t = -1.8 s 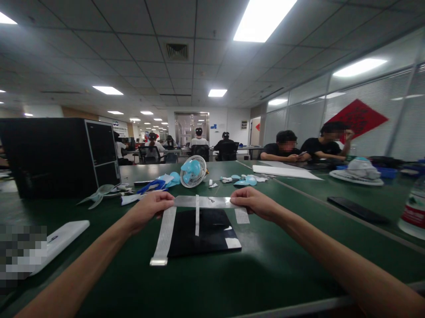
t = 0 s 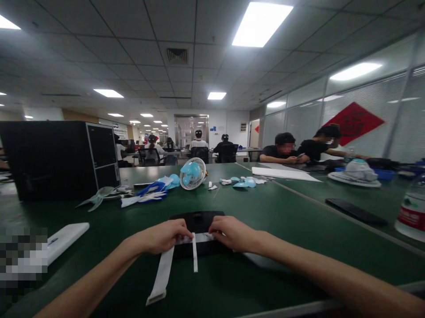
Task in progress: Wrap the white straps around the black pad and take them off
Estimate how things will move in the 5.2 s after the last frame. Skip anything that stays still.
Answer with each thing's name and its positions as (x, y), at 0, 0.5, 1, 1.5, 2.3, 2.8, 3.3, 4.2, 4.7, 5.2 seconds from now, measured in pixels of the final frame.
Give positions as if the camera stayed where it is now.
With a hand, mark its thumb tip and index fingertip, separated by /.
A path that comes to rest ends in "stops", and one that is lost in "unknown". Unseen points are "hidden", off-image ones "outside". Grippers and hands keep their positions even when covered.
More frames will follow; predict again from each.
white straps on a clear strip: (195, 238) (194, 239) (194, 239) (194, 238) (195, 238) (194, 237) (201, 233) (302, 217) stops
black pad: (198, 233) (198, 233) (198, 233) (198, 233) (198, 233) (198, 233) (209, 230) (325, 226) stops
left hand: (177, 241)/(194, 241) (178, 241)/(193, 242) (180, 243)/(194, 243) (182, 241)/(191, 241) (171, 243)/(175, 243) (160, 219)/(159, 219) (155, 222)/(155, 220) (154, 225)/(154, 224) stops
right hand: (214, 236)/(211, 237) (203, 262)/(193, 257) (201, 264)/(191, 256) (202, 251)/(193, 245) (229, 237)/(227, 240) (209, 220)/(202, 214) (209, 214)/(207, 211) (324, 215)/(325, 217) (347, 233)/(363, 246) (348, 235)/(345, 231)

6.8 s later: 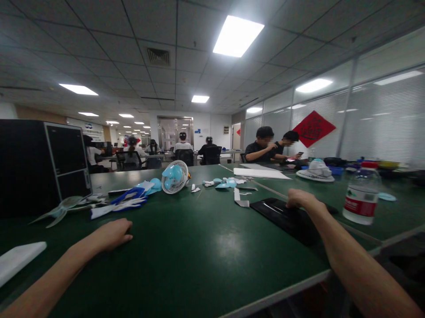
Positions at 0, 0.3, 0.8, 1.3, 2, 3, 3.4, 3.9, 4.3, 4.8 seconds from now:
white straps on a clear strip: (243, 193) (243, 193) (243, 193) (243, 193) (243, 193) (243, 188) (242, 174) (183, 184) (172, 205) (173, 240)
black pad: (286, 217) (287, 217) (254, 203) (195, 232) (177, 241) stops
left hand: (130, 238)/(130, 234) (130, 237)/(130, 235) (130, 237)/(130, 234) (145, 227)/(144, 222) (157, 238)/(156, 222) (155, 236)/(156, 222) (156, 237)/(156, 222) (141, 196)/(149, 196) (150, 204)/(149, 213) (148, 249)/(142, 254)
right hand: (289, 205)/(291, 202) (292, 206)/(294, 204) (256, 189)/(255, 189) (193, 217)/(191, 215) (201, 205)/(203, 200) (244, 197)/(243, 196) (256, 177)/(256, 178) (212, 193)/(212, 195) (203, 208)/(203, 210) (207, 233)/(206, 232)

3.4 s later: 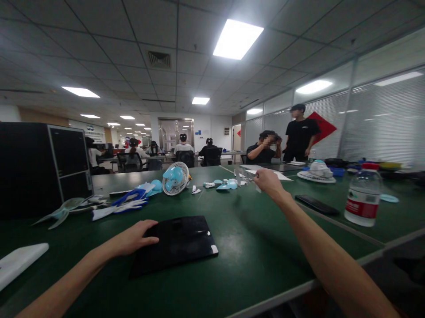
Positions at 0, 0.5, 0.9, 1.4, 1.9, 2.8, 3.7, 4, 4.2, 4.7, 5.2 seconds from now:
white straps on a clear strip: (243, 176) (184, 185) (173, 207) (174, 242) (174, 244) (173, 246) (172, 246) (174, 245) (174, 245) (175, 244) (192, 230)
black pad: (177, 242) (175, 242) (175, 242) (175, 242) (175, 242) (175, 242) (175, 242) (175, 242) (175, 242) (175, 242) (197, 229)
left hand: (157, 239)/(157, 223) (143, 198)/(150, 197) (151, 205)/(150, 215) (150, 251)/(144, 255) (150, 254)/(142, 258) (152, 254)/(174, 250) (154, 252)/(174, 247) (151, 252)/(164, 250) (150, 254)/(156, 253) (140, 232)/(139, 233) (134, 233)/(135, 231)
right hand: (257, 178)/(257, 180) (212, 195)/(212, 197) (203, 210)/(203, 212) (208, 235)/(206, 234) (205, 236)/(205, 235) (179, 263)/(170, 255) (180, 264)/(171, 257) (198, 243)/(195, 247) (206, 241)/(207, 244) (185, 227)/(179, 220) (196, 213)/(195, 211)

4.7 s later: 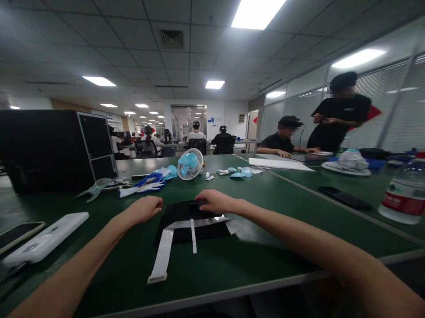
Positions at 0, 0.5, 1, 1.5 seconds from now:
white straps on a clear strip: (193, 223) (208, 212) (297, 209) (302, 212)
black pad: (193, 221) (213, 211) (311, 212) (316, 216)
right hand: (201, 209)/(195, 202) (212, 197)/(210, 196) (304, 198)/(301, 198) (328, 198)/(335, 204)

